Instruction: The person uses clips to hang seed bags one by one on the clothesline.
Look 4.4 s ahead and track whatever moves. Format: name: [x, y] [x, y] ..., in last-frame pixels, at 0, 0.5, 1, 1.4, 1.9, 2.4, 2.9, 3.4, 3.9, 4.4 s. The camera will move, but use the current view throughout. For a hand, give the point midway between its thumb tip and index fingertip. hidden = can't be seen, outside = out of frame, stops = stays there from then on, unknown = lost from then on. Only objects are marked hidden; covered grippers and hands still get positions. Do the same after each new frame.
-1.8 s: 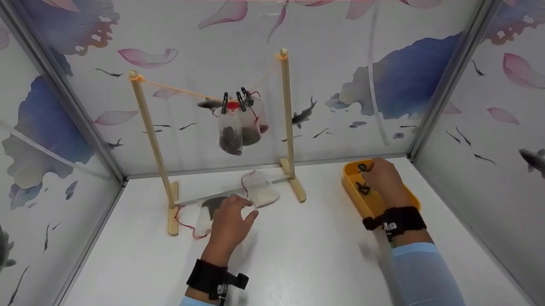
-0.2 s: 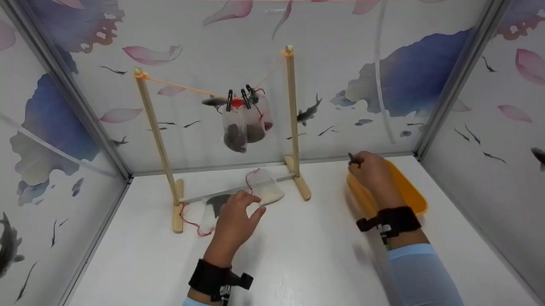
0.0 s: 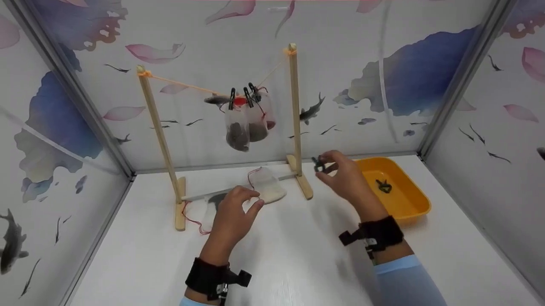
dark green clip: [319, 164] [254, 198] [253, 200] [243, 195] [240, 196] [242, 196] [247, 196] [250, 138] [256, 76] [261, 73]
mesh bag of pale seeds: [268, 185] [268, 185] [268, 185] [268, 185] [269, 194] [272, 204] [279, 200] [289, 153] [289, 113] [283, 108]
left hand: [266, 199] [255, 191] [255, 198] [243, 195] [240, 195] [241, 194] [247, 194] [250, 138] [256, 70] [262, 66]
right hand: [321, 168] [258, 200] [259, 204] [270, 202] [280, 207] [289, 198] [290, 192] [298, 144] [297, 103] [290, 99]

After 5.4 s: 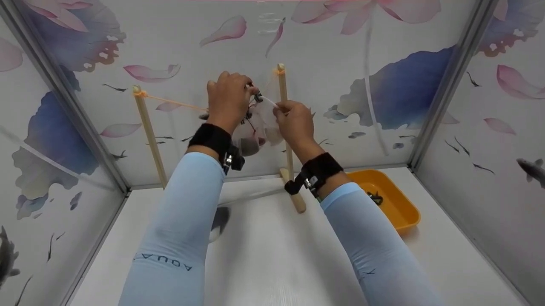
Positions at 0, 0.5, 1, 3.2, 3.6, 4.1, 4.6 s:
dark green clip: [376, 199] [376, 199] [376, 199] hidden [315, 181] [262, 208] [250, 215]
left hand: [258, 89] [256, 93] [239, 133] [177, 239] [198, 211] [243, 206] [253, 212]
right hand: [278, 111] [276, 117] [287, 139] unknown

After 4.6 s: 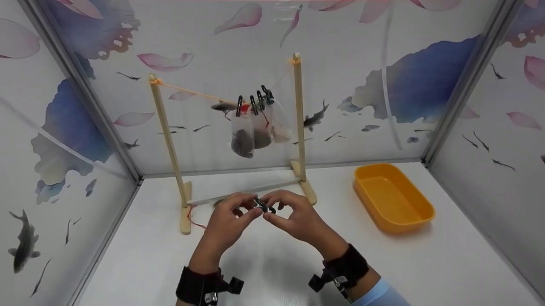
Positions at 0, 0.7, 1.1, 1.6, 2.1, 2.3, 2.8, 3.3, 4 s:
dark green clip: [265, 206] [218, 191] [214, 192] [213, 192] [208, 145] [204, 111] [210, 98] [214, 105] [213, 105]
mesh bag of dark green seeds: [218, 204] [218, 204] [222, 212] [221, 215] [223, 182] [232, 161] [227, 147] [226, 140] [219, 142]
left hand: [266, 204] [223, 192] [217, 193] [215, 191] [212, 143] [210, 109] [217, 91] [220, 95] [221, 96]
right hand: [268, 212] [243, 222] [229, 234] [233, 225] [232, 170] [234, 149] [233, 129] [232, 123] [227, 123]

